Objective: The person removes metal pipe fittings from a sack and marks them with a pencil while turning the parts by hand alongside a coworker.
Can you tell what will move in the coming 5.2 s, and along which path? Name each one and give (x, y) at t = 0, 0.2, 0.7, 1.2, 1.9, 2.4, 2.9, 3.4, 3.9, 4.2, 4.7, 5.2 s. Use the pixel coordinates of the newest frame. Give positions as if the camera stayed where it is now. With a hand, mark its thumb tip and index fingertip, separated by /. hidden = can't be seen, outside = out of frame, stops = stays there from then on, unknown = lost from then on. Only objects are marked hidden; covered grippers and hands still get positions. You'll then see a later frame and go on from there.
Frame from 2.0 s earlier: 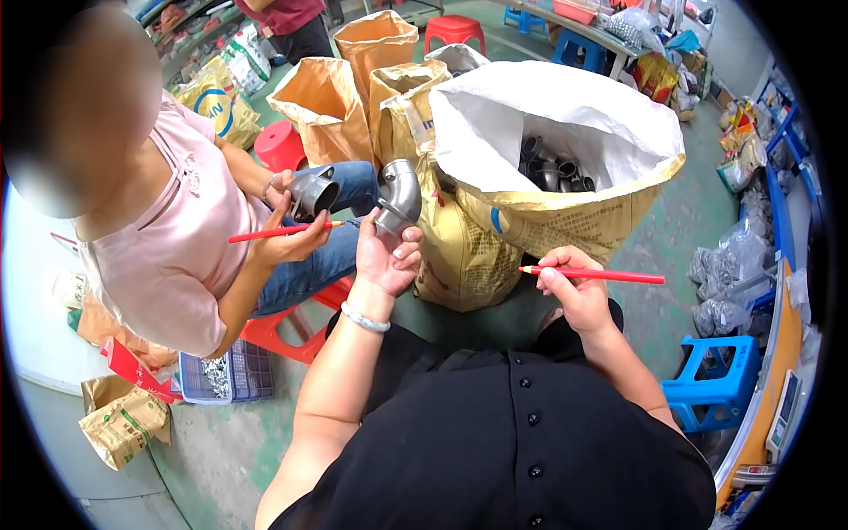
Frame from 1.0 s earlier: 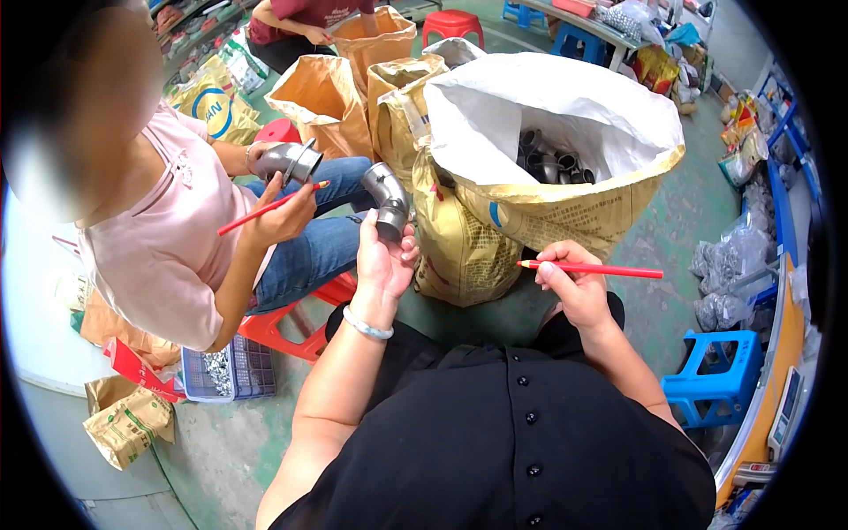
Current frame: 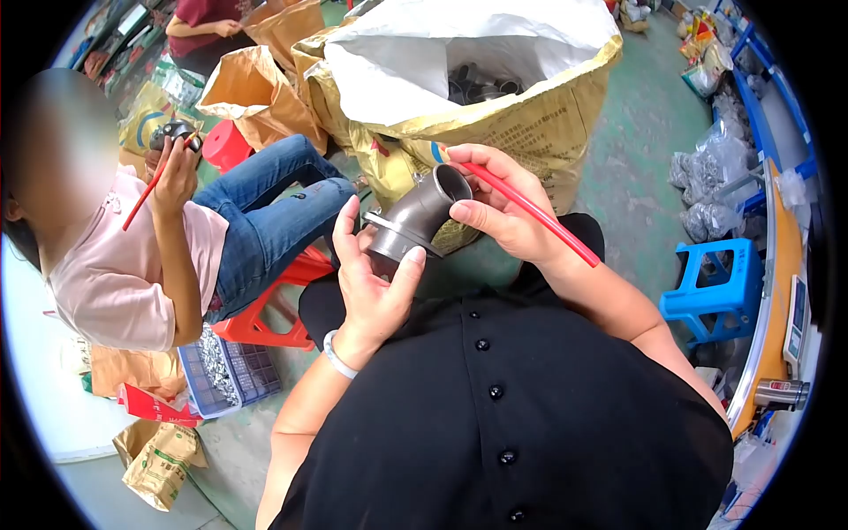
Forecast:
grey metal elbow pipe fitting: (417, 216) (424, 213) (420, 209) (420, 212) (425, 217) (421, 234) (420, 234) (428, 238) (425, 238) (422, 234) (402, 218) (395, 222)
red pencil: (527, 208) (537, 210) (534, 220) (526, 230) (523, 234) (516, 244) (517, 241) (514, 234) (512, 232) (507, 230) (502, 223) (494, 230)
left hand: (416, 253)/(357, 202) (429, 256)/(365, 199) (419, 248)/(350, 195) (410, 246)/(367, 211) (418, 255)/(377, 211) (421, 271)/(372, 207) (404, 280)/(380, 212) (409, 283)/(357, 202) (402, 282)/(336, 203) (407, 279)/(335, 200) (363, 245)/(342, 199) (355, 238)/(341, 200)
right hand: (456, 209)/(450, 155) (463, 203)/(462, 153) (476, 235)/(475, 157) (473, 242)/(470, 172) (466, 245)/(464, 175) (462, 248)/(456, 193) (463, 256)/(456, 179) (470, 245)/(459, 174) (478, 234)/(460, 171) (465, 245)/(452, 177) (442, 245)/(438, 183) (432, 253)/(431, 187)

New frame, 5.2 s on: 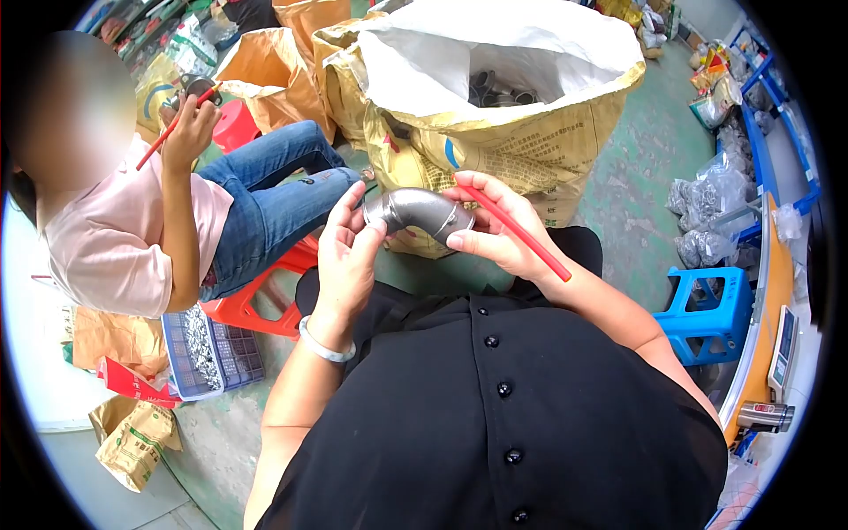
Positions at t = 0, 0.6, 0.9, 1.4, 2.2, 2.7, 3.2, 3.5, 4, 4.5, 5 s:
grey metal elbow pipe fitting: (419, 211) (417, 215) (417, 216) (402, 213) (290, 137) (308, 158) (337, 181) (342, 184) (344, 192) stops
red pencil: (514, 228) (512, 233) (515, 232) (513, 224) (552, 226) (542, 228) (511, 223) stops
left hand: (377, 222)/(364, 183) (375, 233)/(372, 195) (372, 232)/(377, 202) (358, 216)/(374, 207) (293, 154)/(320, 153) (315, 172)/(338, 177) (337, 194)/(362, 205) (341, 199)/(367, 211) stops
right hand: (453, 244)/(456, 181) (453, 247)/(456, 183) (456, 240)/(456, 185) (460, 206)/(451, 178) (512, 210)/(501, 186) (506, 215)/(483, 196) (471, 209)/(447, 198) (461, 210)/(440, 200) unknown

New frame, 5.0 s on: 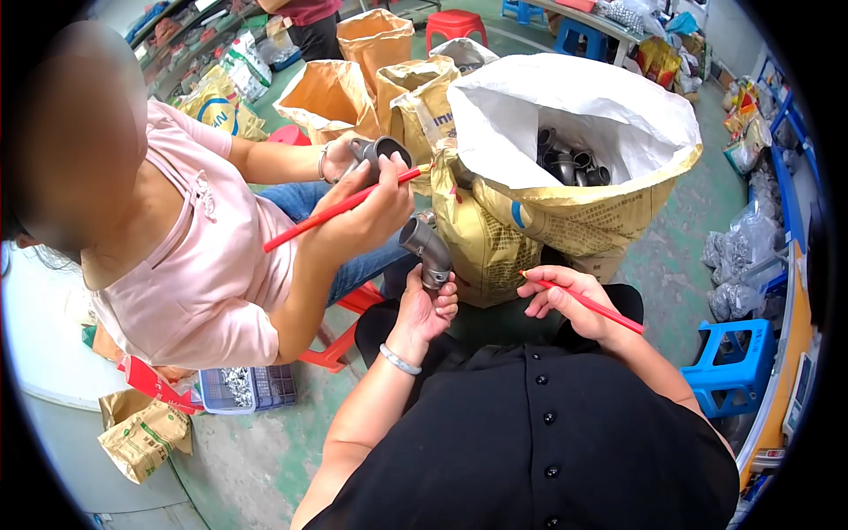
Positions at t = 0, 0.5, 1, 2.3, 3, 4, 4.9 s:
grey metal elbow pipe fitting: (429, 249) (473, 260) (495, 279) (466, 270) (447, 279) (428, 291) (426, 297)
red pencil: (583, 301) (579, 293) (546, 266) (527, 231) (522, 239) (510, 244) (518, 264)
left hand: (422, 260)/(450, 276) (431, 260)/(456, 272) (439, 264)/(457, 286) (398, 251)/(423, 288) (396, 256)/(415, 269) (382, 263)/(404, 264) (389, 290)/(393, 250)
right hand: (548, 290)/(528, 275) (540, 275)/(528, 254) (503, 257)/(497, 237) (480, 228)/(477, 244) (472, 239)/(465, 252) (460, 243)/(458, 259) (463, 262)/(461, 247)

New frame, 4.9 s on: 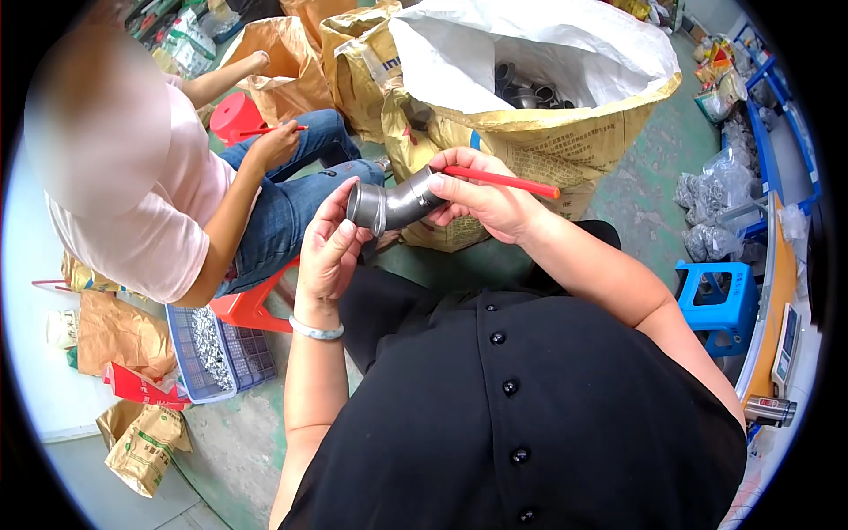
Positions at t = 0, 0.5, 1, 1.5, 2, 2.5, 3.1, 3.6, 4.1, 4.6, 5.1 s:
grey metal elbow pipe fitting: (398, 205) (411, 188) (388, 168) (414, 131) stops
red pencil: (497, 180) (500, 169) (501, 167) (541, 189) (564, 198) (562, 197) (562, 206) (564, 209) (560, 211) stops
left hand: (353, 222)/(354, 180) (357, 196)/(371, 177) (331, 176)/(355, 180) (325, 159)/(356, 157) (380, 196)/(396, 196) (381, 161)/(421, 151) unknown
right hand: (435, 181)/(430, 169) (444, 159)/(437, 163) (452, 156)/(441, 164) (497, 180)/(481, 184) (528, 192)/(510, 193) (531, 194)/(515, 193) (528, 204)/(512, 203) (530, 207)/(514, 206) (520, 210)/(504, 209) (514, 218)/(500, 216) (519, 218)/(503, 217)

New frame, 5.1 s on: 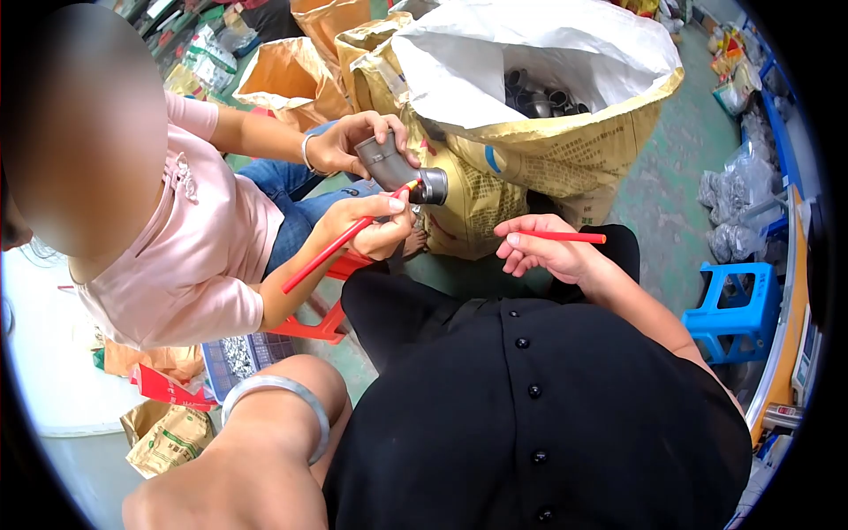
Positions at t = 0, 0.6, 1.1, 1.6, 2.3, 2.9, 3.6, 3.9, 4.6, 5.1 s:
grey metal elbow pipe fitting: (398, 172) (398, 172) (398, 172) (393, 146) (400, 143) (365, 156) stops
red pencil: (556, 236) (556, 234) (536, 233) (457, 187) (478, 174) (396, 206) (437, 198) (452, 191) (429, 215) (477, 213)
right hand: (512, 238)/(500, 236) (512, 236)/(502, 233) (489, 229)/(485, 191) (418, 185)/(420, 134) (422, 182)/(429, 120) (366, 193)/(372, 137) (398, 184)/(411, 134) (415, 188)/(429, 134) (396, 213)/(401, 146) (449, 214)/(448, 151)

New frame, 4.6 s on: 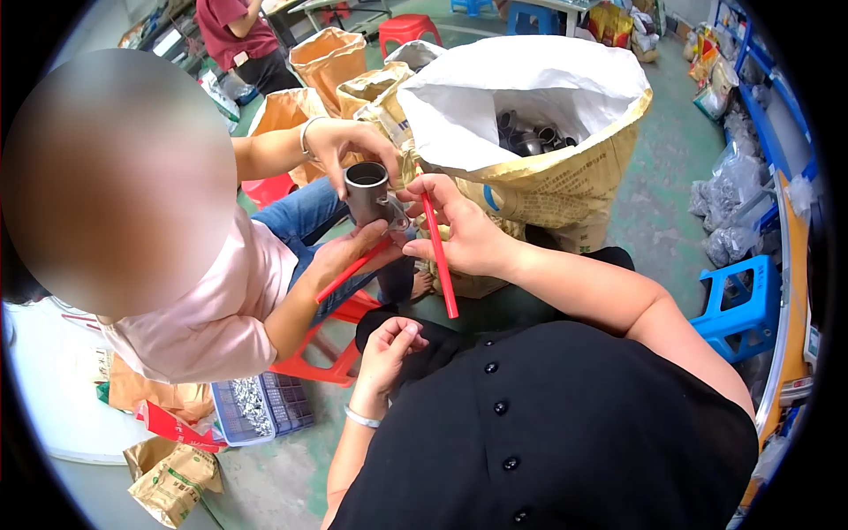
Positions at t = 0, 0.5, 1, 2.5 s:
grey metal elbow pipe fitting: (372, 203) (372, 203) (372, 203) (418, 220)
red pencil: (439, 252) (480, 247) (514, 246) (409, 180)
left hand: (411, 326)/(418, 328) (430, 321)/(435, 325) (447, 311)/(450, 316) (378, 235)/(395, 223)
right hand: (410, 251)/(411, 192) (456, 249)/(452, 195) (490, 254)/(487, 196) (387, 190)/(368, 175)

